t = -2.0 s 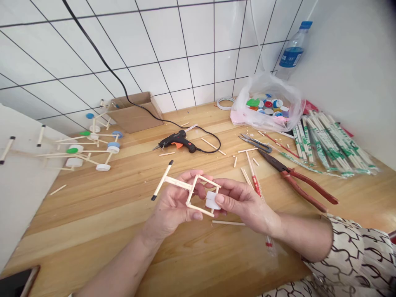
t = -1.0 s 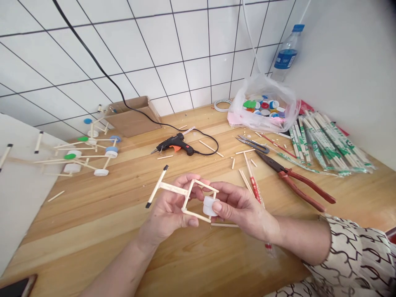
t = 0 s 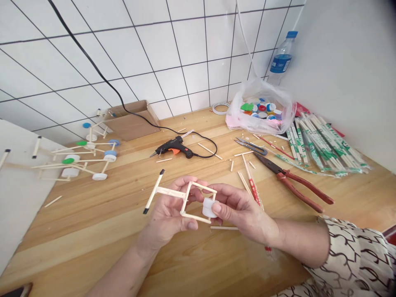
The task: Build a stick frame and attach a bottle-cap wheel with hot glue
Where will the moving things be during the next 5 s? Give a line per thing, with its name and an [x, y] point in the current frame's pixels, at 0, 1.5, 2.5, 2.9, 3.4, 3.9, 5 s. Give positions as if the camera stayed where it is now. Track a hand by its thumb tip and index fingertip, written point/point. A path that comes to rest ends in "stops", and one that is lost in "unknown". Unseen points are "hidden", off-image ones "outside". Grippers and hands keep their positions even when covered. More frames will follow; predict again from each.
left hand: [200, 227]/[194, 180] [199, 227]/[195, 181] [198, 227]/[196, 180] [200, 230]/[196, 179] [203, 233]/[197, 177] [204, 234]/[197, 177] [193, 232]/[200, 181]
right hand: [214, 208]/[200, 192] [213, 211]/[203, 193] [204, 230]/[205, 191] [204, 229]/[204, 191] [203, 229]/[203, 190] [202, 233]/[205, 193] [202, 239]/[208, 194]

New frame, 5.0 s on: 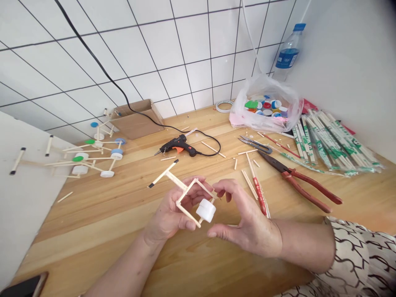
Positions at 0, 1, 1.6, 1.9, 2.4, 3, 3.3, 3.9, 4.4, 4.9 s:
wooden stick frame with white bottle-cap wheel: [187, 191] [195, 194] [195, 194] [195, 194] [192, 192] [193, 192] [193, 192] [193, 193] [190, 193] [185, 189]
left hand: [197, 229]/[204, 179] [207, 235]/[215, 188] [208, 234]/[213, 184] [208, 234]/[215, 189] [202, 231]/[211, 180] [202, 229]/[209, 182] [202, 229]/[209, 179] [202, 229]/[209, 182] [194, 231]/[208, 185] [193, 227]/[204, 181]
right hand: [207, 236]/[212, 192] [207, 231]/[201, 218] [208, 231]/[204, 219] [209, 230]/[203, 219] [213, 232]/[201, 209] [217, 216]/[204, 214] [217, 216]/[205, 216] [216, 218]/[204, 214] [233, 213]/[207, 195] [229, 208]/[216, 189]

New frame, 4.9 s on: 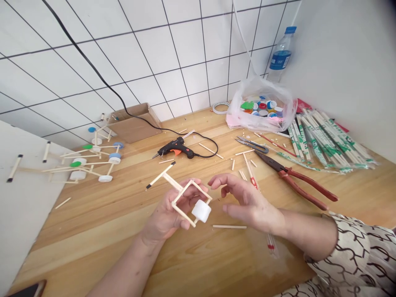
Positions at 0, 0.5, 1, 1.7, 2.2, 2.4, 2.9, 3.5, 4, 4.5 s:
left hand: [191, 229]/[201, 182] [194, 221]/[195, 179] [197, 228]/[196, 178] [199, 232]/[200, 182] stops
right hand: [226, 208]/[213, 190] [219, 206]/[211, 189] [214, 213]/[206, 202] [214, 214]/[203, 204] stops

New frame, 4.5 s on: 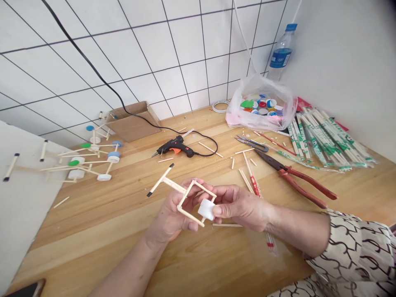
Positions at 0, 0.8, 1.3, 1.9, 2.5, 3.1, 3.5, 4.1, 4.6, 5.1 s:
wooden stick frame with white bottle-cap wheel: [186, 193] [186, 193] [186, 193] [183, 192] [185, 194] [184, 194] [183, 193] [184, 193] [177, 189] [176, 188]
left hand: [199, 230]/[200, 182] [200, 229]/[200, 182] [199, 230]/[201, 184] [196, 227]/[198, 182] [197, 233]/[201, 184] [197, 233]/[202, 187] [196, 231]/[201, 187] [196, 231]/[200, 185] [187, 223]/[194, 180] [185, 223]/[196, 180]
right hand: [213, 214]/[203, 206] [214, 214]/[205, 205] [214, 215]/[203, 204] [213, 212]/[206, 205] [214, 217]/[204, 211] [215, 216]/[204, 212] [215, 207]/[206, 206] [212, 212]/[204, 208] [215, 210]/[205, 197] [220, 186]/[214, 178]

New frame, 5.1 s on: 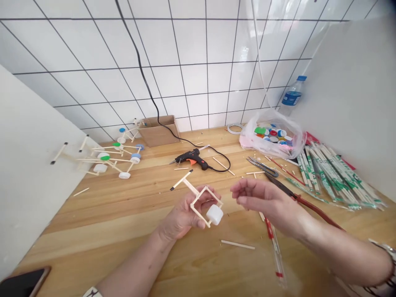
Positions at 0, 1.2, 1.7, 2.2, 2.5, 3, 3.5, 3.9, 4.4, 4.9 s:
wooden stick frame with white bottle-cap wheel: [199, 196] [196, 195] [191, 192] [189, 189] [190, 188] [190, 189] [190, 190] [191, 189] [187, 186] [186, 186]
black and orange hot glue gun: [191, 156] [238, 137] [260, 181] [257, 197] [259, 198] [256, 200] stops
left hand: [206, 228]/[215, 192] [203, 231]/[212, 192] [198, 222]/[207, 186] [197, 218]/[205, 184] [198, 218]/[205, 184] [197, 220]/[204, 184] [199, 219]/[205, 184] [199, 219]/[205, 184] [194, 212]/[199, 179] [189, 212]/[198, 179]
right hand: [238, 200]/[231, 192] [238, 145]/[244, 153] [257, 198]/[247, 188] [257, 214]/[251, 211] [260, 218]/[257, 217] [260, 219]/[253, 212] [260, 219]/[253, 209] [261, 219]/[248, 200] [260, 220]/[256, 218] [257, 220]/[245, 203]

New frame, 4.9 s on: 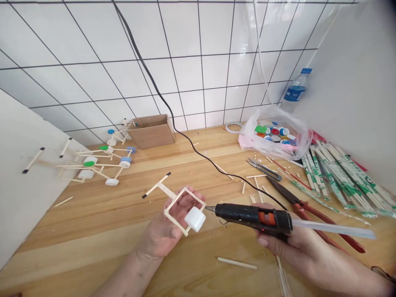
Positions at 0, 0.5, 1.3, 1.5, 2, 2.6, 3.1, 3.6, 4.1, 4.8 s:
black and orange hot glue gun: [257, 218] [256, 218] [263, 234] [261, 237] [258, 240] [257, 239] [255, 242] [250, 248] [249, 260] [251, 263]
left hand: [177, 234]/[191, 189] [177, 236]/[190, 190] [190, 231]/[192, 189] [190, 233]/[193, 190] [192, 236]/[196, 192] [193, 238]/[198, 194] [190, 233]/[193, 190] [185, 225]/[191, 188] [179, 226]/[190, 188] [177, 229]/[191, 189]
right hand: [260, 239]/[246, 217] [258, 236]/[250, 229] [263, 259]/[249, 223] [261, 262]/[247, 226] [258, 259]/[245, 229] [260, 261]/[245, 228] [259, 261]/[245, 229] [256, 265]/[239, 238] [257, 268]/[236, 250] [251, 273]/[238, 255]

